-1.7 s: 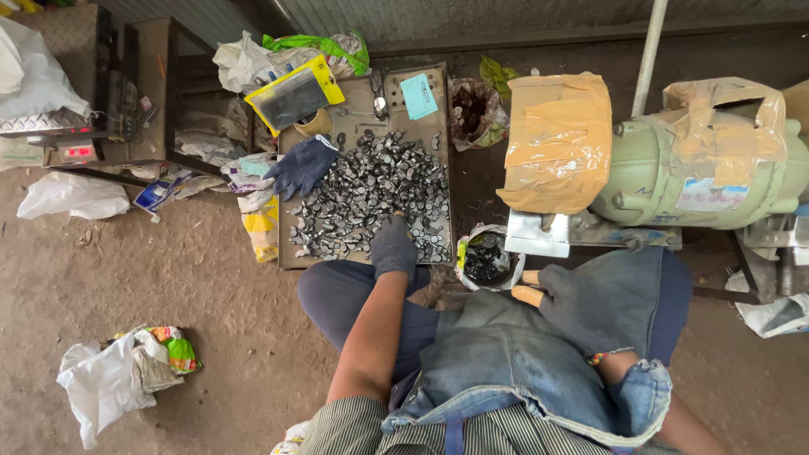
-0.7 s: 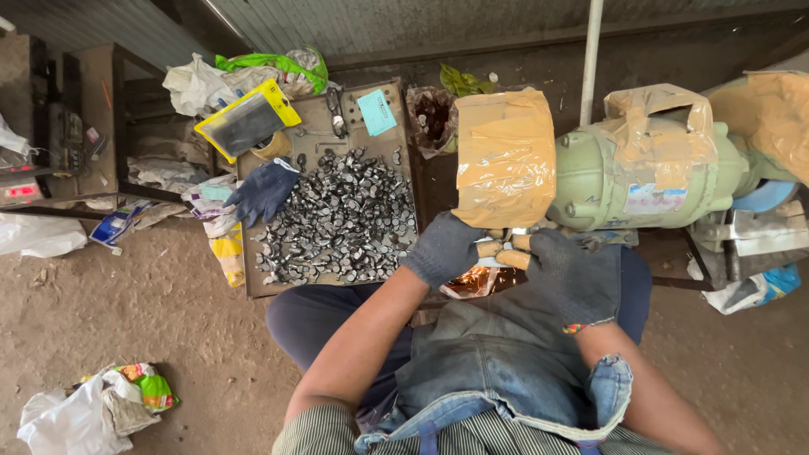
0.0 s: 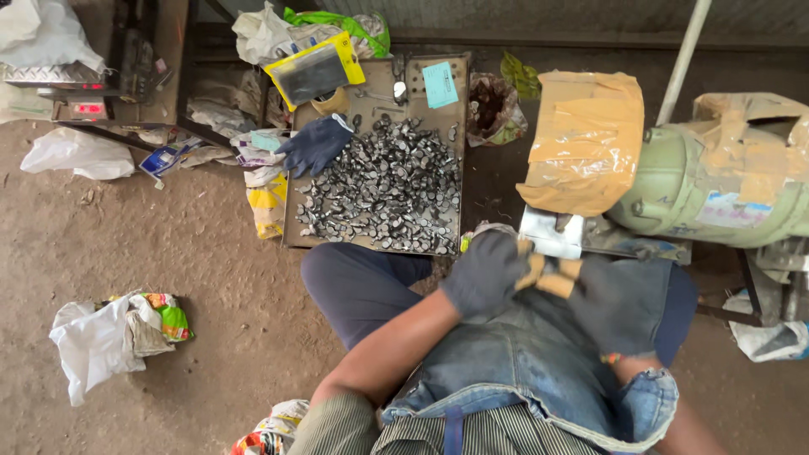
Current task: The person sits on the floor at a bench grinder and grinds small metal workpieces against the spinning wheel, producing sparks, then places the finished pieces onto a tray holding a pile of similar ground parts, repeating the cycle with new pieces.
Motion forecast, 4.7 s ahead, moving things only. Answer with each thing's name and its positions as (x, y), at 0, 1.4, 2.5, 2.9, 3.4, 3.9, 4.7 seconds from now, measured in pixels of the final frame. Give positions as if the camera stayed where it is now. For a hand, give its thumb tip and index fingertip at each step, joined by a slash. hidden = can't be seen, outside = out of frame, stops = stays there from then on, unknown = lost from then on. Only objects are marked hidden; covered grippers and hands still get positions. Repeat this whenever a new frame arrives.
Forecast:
small metal workpiece: hidden hidden hidden hidden (550, 238) (562, 221) hidden
left hand: (523, 289)/(532, 266) (548, 230)/(547, 202) (468, 269)/(464, 237) (442, 239)/(449, 225) (539, 250)/(534, 226) (542, 227)/(546, 215) (439, 248)/(443, 224)
right hand: (542, 281)/(558, 270) (558, 247)/(574, 233) (523, 289)/(535, 274) (527, 291)/(534, 279) (550, 262)/(562, 242) (557, 236)/(561, 213) (526, 289)/(535, 280)

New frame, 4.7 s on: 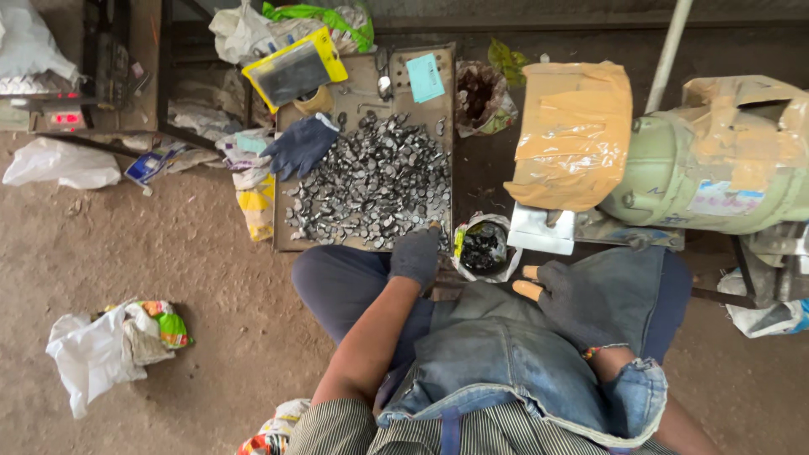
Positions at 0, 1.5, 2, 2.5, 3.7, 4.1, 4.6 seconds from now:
left hand: (432, 250)/(435, 225) (515, 286)/(518, 271) (440, 229)/(442, 212) (524, 274)/(532, 257) (457, 240)/(460, 218) (445, 236)/(455, 221) (514, 254)/(521, 236)
right hand: (521, 290)/(531, 279) (526, 288)/(535, 270) (520, 289)/(529, 277) (545, 272)/(547, 253) (522, 287)/(528, 273) (520, 289)/(527, 274) (529, 293)/(524, 265)

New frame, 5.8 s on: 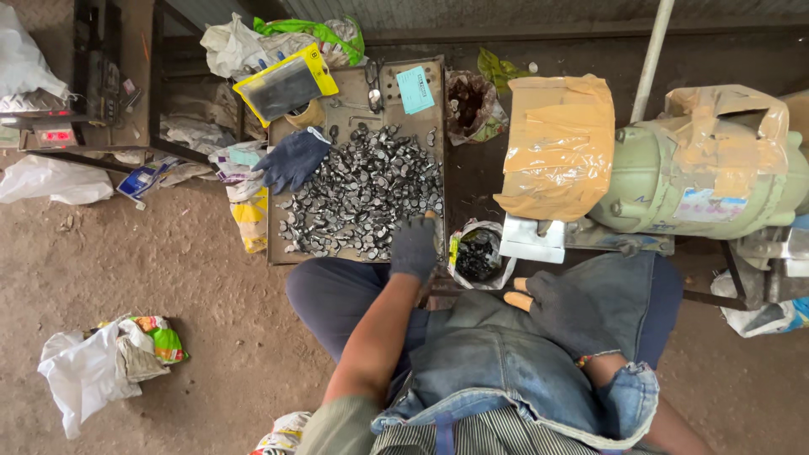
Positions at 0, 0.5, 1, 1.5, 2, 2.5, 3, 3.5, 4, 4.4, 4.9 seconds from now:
small metal workpiece: hidden (516, 272) (544, 232) (528, 279) hidden hidden hidden hidden hidden hidden hidden
small metal workpiece: hidden hidden hidden hidden hidden hidden hidden hidden hidden (525, 273) (541, 236)
left hand: (432, 237)/(429, 219) (505, 268)/(506, 249) (526, 236)/(528, 224) (510, 293)/(519, 274) (452, 265)/(449, 245) (525, 238)/(526, 216) (519, 252)/(522, 237) (419, 252)/(424, 241) (435, 255)/(438, 238) (508, 266)/(510, 245) (523, 241)/(524, 227)
right hand: (511, 300)/(518, 289) (518, 303)/(524, 268) (545, 251)/(545, 230) (530, 295)/(528, 280) (505, 311)/(515, 288) (540, 253)/(550, 237) (536, 258)/(547, 240) (529, 299)/(524, 289) (513, 310)/(517, 290) (527, 312)/(529, 285) (541, 254)/(542, 239)

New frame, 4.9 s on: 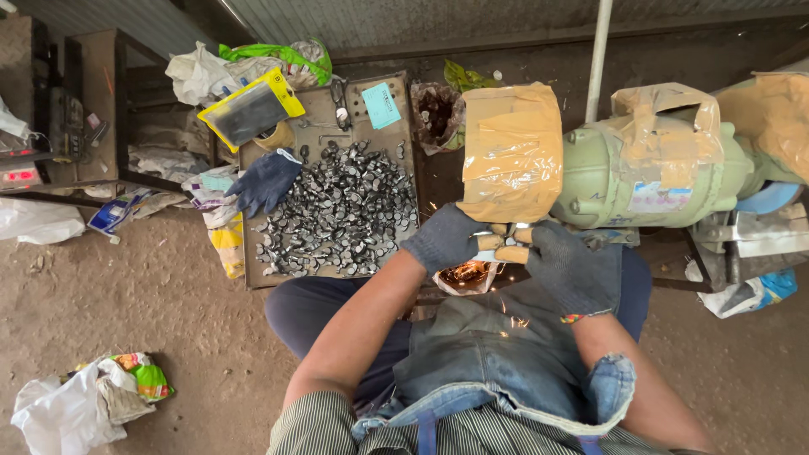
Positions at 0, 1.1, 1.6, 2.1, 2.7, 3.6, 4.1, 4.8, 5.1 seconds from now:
small metal workpiece: hidden hidden hidden hidden hidden (506, 234) (498, 279) hidden hidden
small metal workpiece: hidden hidden hidden hidden hidden hidden hidden (439, 262) (498, 258)
left hand: (494, 243)/(494, 229) (422, 267)/(412, 246) (494, 245)/(492, 226) (487, 240)/(485, 227) (397, 241)/(399, 226) (494, 241)/(496, 226) (480, 293)/(481, 278) (431, 266)/(438, 253) (482, 263)/(487, 248)
right hand: (511, 254)/(511, 239) (479, 315)/(482, 284) (506, 252)/(518, 239) (502, 243)/(512, 225) (477, 309)/(482, 292) (506, 250)/(507, 234) (502, 291)/(510, 273) (483, 300)/(485, 273) (501, 291)/(505, 268)

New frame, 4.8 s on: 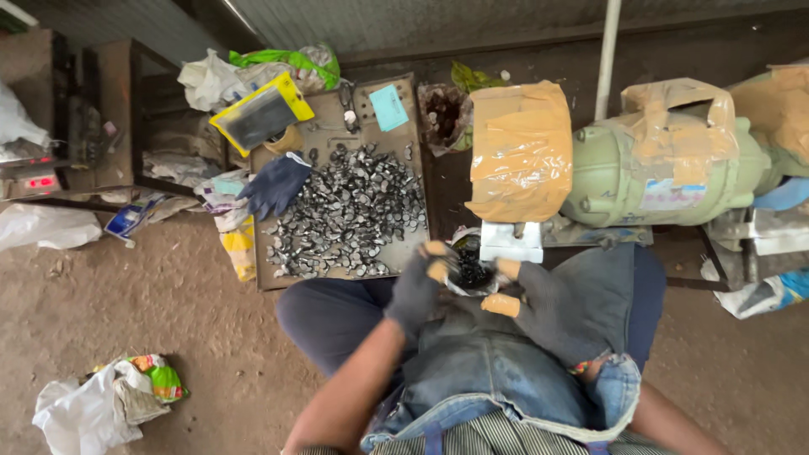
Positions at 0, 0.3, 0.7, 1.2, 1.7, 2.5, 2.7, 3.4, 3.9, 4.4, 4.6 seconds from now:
small metal workpiece: (451, 262) (511, 256) (520, 233) (508, 253) hidden hidden hidden hidden hidden hidden hidden
left hand: (443, 266)/(449, 253) (495, 261)/(501, 246) (506, 240)/(505, 225) (493, 277)/(496, 258) (396, 287)/(392, 274) (388, 262)/(379, 255) (393, 252)/(391, 247) (506, 245)/(501, 226) (501, 242)/(497, 223) (405, 262)/(415, 245) (416, 258)/(419, 240)
right hand: (496, 298)/(498, 271) (515, 289)/(518, 266) (518, 261)/(518, 235) (509, 282)/(520, 261) (502, 301)/(511, 289) (478, 316)/(487, 297) (481, 317)/(491, 297) (516, 253)/(529, 239) (511, 244)/(516, 226) (490, 304)/(499, 292) (489, 309)/(494, 287)

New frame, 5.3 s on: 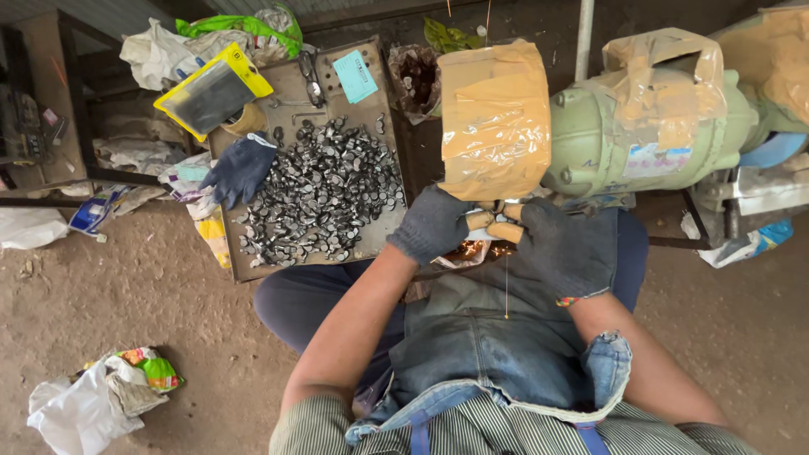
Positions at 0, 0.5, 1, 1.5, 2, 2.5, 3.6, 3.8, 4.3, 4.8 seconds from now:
small metal workpiece: (499, 212) (492, 243) hidden hidden hidden hidden hidden hidden hidden hidden
small metal workpiece: hidden hidden hidden hidden (492, 237) (498, 213) hidden hidden hidden hidden
small metal workpiece: hidden hidden hidden hidden hidden hidden hidden (362, 235) (489, 231) (498, 211)
left hand: (486, 218)/(485, 205) (472, 265)/(478, 243) (383, 263)/(378, 239) (399, 271)/(382, 241) (478, 240)/(476, 223) (488, 219)/(489, 194) (342, 229)/(332, 209) (380, 237)/(364, 218) (484, 246)/(475, 223) (485, 219)/(483, 203)
right hand: (497, 229)/(499, 206) (491, 265)/(499, 245) (479, 283)/(486, 266) (479, 294)/(486, 273) (490, 272)/(487, 240) (501, 231)/(504, 214) (477, 280)/(486, 264) (476, 294)/(474, 266) (495, 268)/(496, 247) (498, 227)/(496, 206)

